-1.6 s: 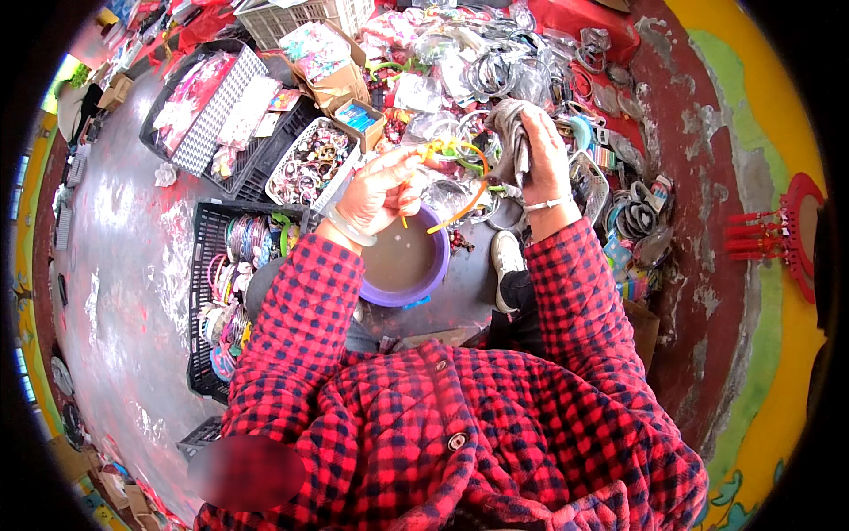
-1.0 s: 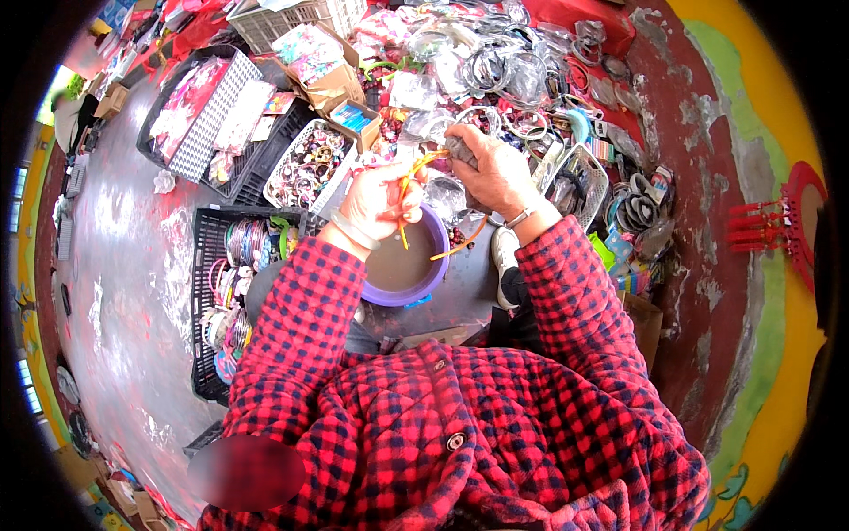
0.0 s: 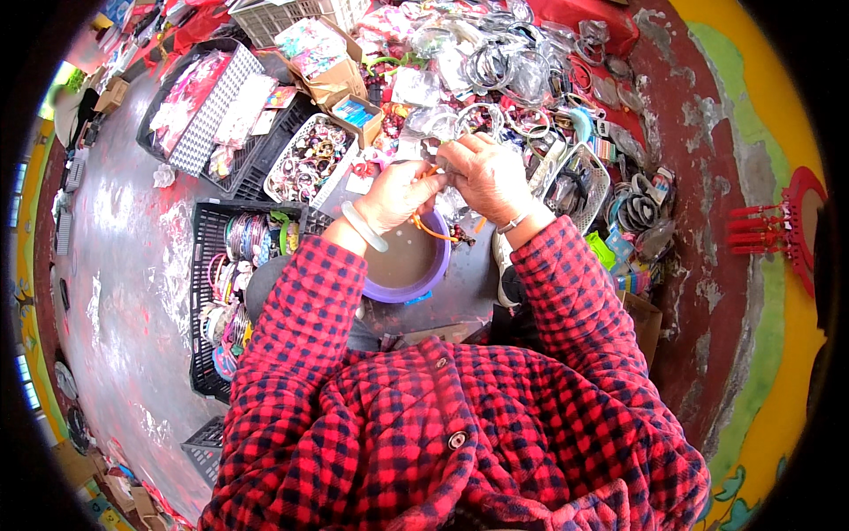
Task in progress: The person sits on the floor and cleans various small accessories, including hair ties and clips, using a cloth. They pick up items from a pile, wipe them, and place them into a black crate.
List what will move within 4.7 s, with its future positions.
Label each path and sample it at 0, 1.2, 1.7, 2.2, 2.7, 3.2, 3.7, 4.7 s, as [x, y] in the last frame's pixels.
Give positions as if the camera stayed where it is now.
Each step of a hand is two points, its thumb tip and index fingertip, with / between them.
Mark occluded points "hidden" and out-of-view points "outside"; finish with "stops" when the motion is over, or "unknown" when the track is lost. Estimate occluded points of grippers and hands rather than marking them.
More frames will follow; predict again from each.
orange-yellow headband: [424, 199] [408, 144] [165, 226] [202, 221] [222, 223] [222, 232] stops
grey cleaning cloth: [451, 170] [480, 146] [490, 154] [455, 166] [451, 177] [448, 219] [492, 273] [485, 208]
left hand: [444, 183]/[442, 188] [399, 173]/[389, 177] [176, 248]/[176, 252] [205, 240]/[206, 243] [223, 238]/[225, 240] [226, 247]/[226, 248] [251, 154]/[256, 144] [411, 153]/[416, 157]
right hand: [458, 167]/[451, 160] [468, 142]/[468, 125] [484, 155]/[479, 136] [451, 175]/[449, 159] [446, 185]/[445, 171] [438, 225]/[439, 213] [453, 258]/[453, 261] [491, 182]/[488, 185]

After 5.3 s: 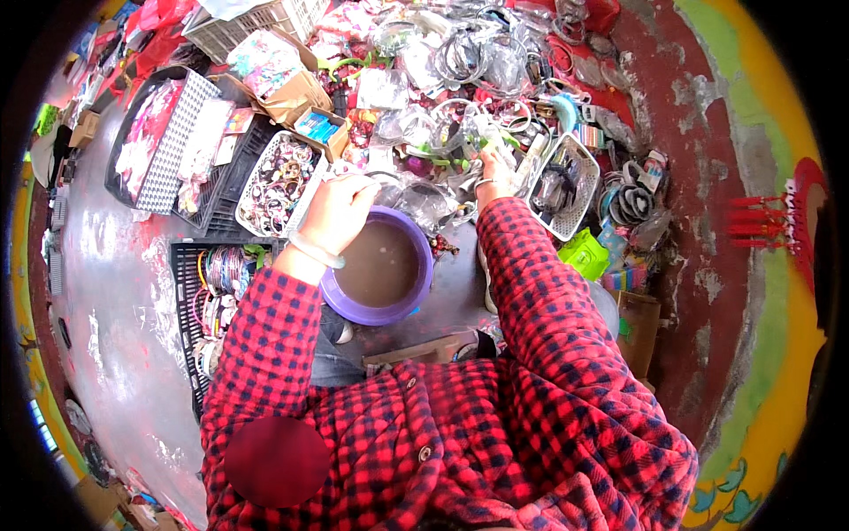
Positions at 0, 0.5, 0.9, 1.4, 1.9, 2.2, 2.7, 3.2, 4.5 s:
grey cleaning cloth: [475, 175] [532, 159] [545, 195] [557, 196] [563, 212] [560, 209] [569, 189] [477, 197] [469, 217]
green sprout headbands: [451, 154] [485, 151] [497, 194] [496, 177] [492, 194] [493, 196] [514, 181] [473, 226] [473, 226]
headband in clear plastic bag: hidden hidden [475, 169] [453, 146] [452, 115] [407, 100] [386, 100] [384, 123] [376, 142]
left hand: [373, 189]/[374, 186] [373, 186]/[370, 188] [370, 183]/[371, 186] [400, 170]/[397, 144] [432, 136]/[437, 129] [385, 118]/[392, 111] [343, 127]/[359, 116] [319, 162]/[333, 153] [315, 133]/[342, 124]
right hand: [483, 150]/[480, 149] [528, 124]/[524, 119] [518, 158]/[521, 150] [543, 158]/[532, 154] [545, 191]/[531, 181] [534, 187]/[527, 180] [555, 145]/[552, 140] [474, 129]/[454, 134] [436, 195]/[427, 182]

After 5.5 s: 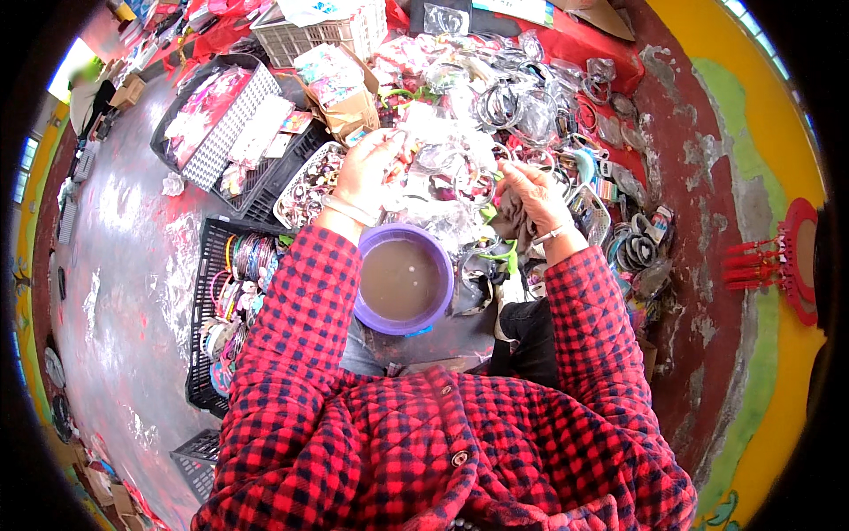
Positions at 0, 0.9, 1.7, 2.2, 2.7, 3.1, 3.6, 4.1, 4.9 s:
grey cleaning cloth: [512, 212] [514, 221] [519, 220] [517, 214] [513, 221] [488, 226] [479, 234] [476, 240] [550, 204]
headband in clear plastic bag: [448, 153] [454, 168] [448, 147] [394, 143] [185, 239] [205, 244] [226, 241] [234, 246] [223, 253]
left hand: [396, 135]/[405, 141] [422, 158]/[430, 151] [399, 142]/[410, 152] [378, 158]/[380, 157] [181, 255]/[184, 255] [199, 258]/[202, 261] [220, 253]/[222, 255] [231, 264]/[232, 266] [235, 270]/[239, 271]
right hand: [507, 169]/[497, 173] [505, 184]/[497, 193] [517, 173]/[509, 181] [518, 160]/[504, 164] [499, 176]/[490, 183] [469, 188]/[466, 196] [462, 200]/[459, 205] [460, 207]/[458, 213] [560, 157]/[547, 159]

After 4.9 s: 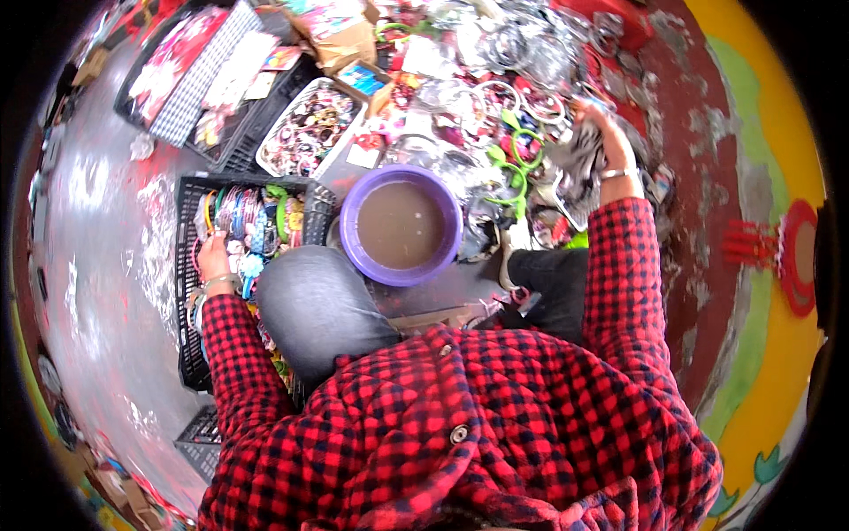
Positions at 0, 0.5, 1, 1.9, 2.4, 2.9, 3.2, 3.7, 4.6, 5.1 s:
grey cleaning cloth: [576, 154] [583, 170] [537, 194] [494, 174] [472, 229] [472, 226] [498, 203] [570, 137] [547, 152] [535, 145]
wide beige and black headband: [483, 236] [483, 236] [483, 236] [483, 236] [483, 236] [483, 236] [483, 236] [466, 193] [421, 95] [423, 117]
left hand: [216, 232]/[221, 232] [393, 102]/[402, 129] [428, 120]/[434, 122] [426, 145]/[443, 151] [437, 151]/[450, 158] [446, 155]/[459, 161] [468, 164]/[477, 172] [470, 152]/[474, 158] [451, 125]/[467, 102] [488, 146]/[481, 112]
right hand: [590, 107]/[575, 108] [584, 136]/[578, 131] [523, 186]/[514, 182] [497, 157]/[503, 143] [487, 222]/[487, 221] [487, 217]/[491, 221] [503, 203]/[506, 203] [552, 138]/[561, 126] [573, 116]/[563, 115] [571, 131]/[541, 106]

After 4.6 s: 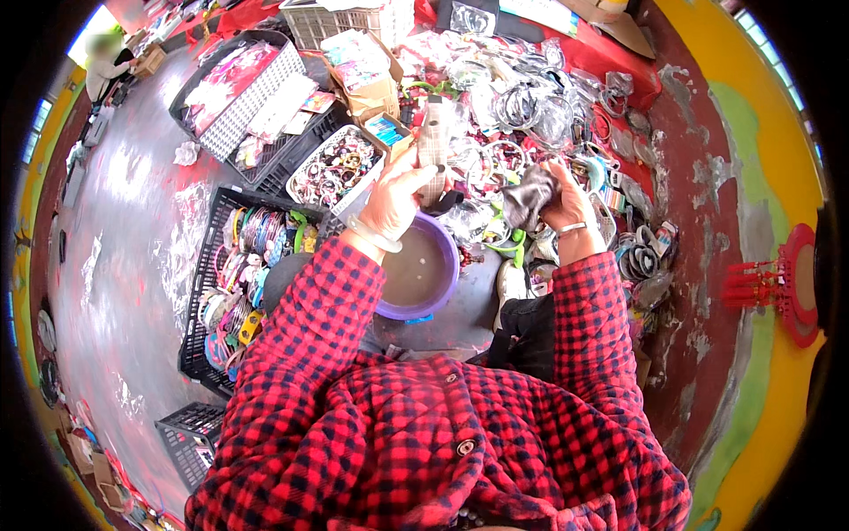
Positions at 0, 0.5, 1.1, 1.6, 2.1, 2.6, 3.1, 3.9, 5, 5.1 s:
grey cleaning cloth: [528, 198] [503, 184] [478, 190] [493, 201] [544, 166] [515, 183] [507, 183] [495, 192] stops
wide beige and black headband: [432, 149] [434, 168] [419, 161] [426, 158] [450, 155] [460, 159] [454, 157] [455, 168] stops
left hand: [429, 164]/[445, 147] [459, 183]/[460, 157] [442, 185]/[442, 170] [442, 173]/[446, 169] [459, 190]/[471, 185] [465, 211]/[471, 209] [462, 209]/[455, 212] [475, 221]/[466, 231] [473, 225]/[485, 216] [476, 226]/[487, 218]
right hand: [551, 164]/[543, 163] [534, 171]/[510, 151] [500, 180]/[493, 169] [529, 192]/[508, 181] [600, 156]/[575, 133] [539, 162]/[525, 143] [539, 164]/[513, 151] [502, 170]/[493, 167] [501, 182]/[491, 174] [499, 179]/[492, 172]

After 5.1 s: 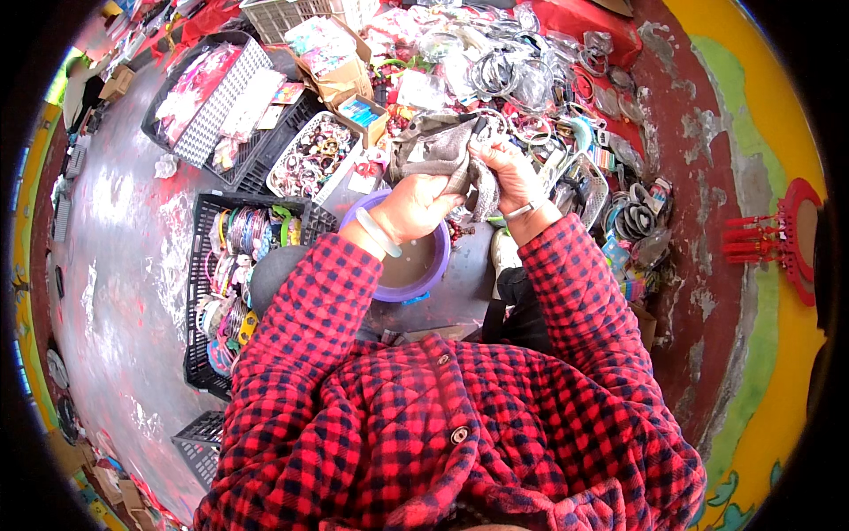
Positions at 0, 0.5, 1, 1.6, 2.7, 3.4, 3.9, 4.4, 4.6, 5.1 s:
grey cleaning cloth: [472, 167] [481, 155] [507, 161] [555, 123] [470, 151] [496, 163] [439, 150] [501, 145] [508, 128] [420, 155]
wide beige and black headband: [430, 146] [447, 155] [475, 161] [396, 145] [410, 152] [461, 160] [421, 146] [459, 160] [436, 159] [407, 168]
left hand: [458, 200]/[469, 189] [461, 206]/[462, 204] [458, 203]/[456, 186] [366, 131]/[383, 130] [374, 140]/[394, 140] [455, 193]/[461, 182] [445, 182]/[454, 175] [457, 197]/[471, 191] [441, 171]/[456, 162] [398, 145]/[417, 125]
right hand: [477, 147]/[470, 141] [494, 132]/[484, 128] [525, 120]/[517, 120] [608, 116]/[588, 101] [498, 131]/[492, 118] [506, 130]/[501, 126] [443, 170]/[442, 141] [532, 115]/[512, 110] [528, 114]/[511, 105] [447, 178]/[419, 153]

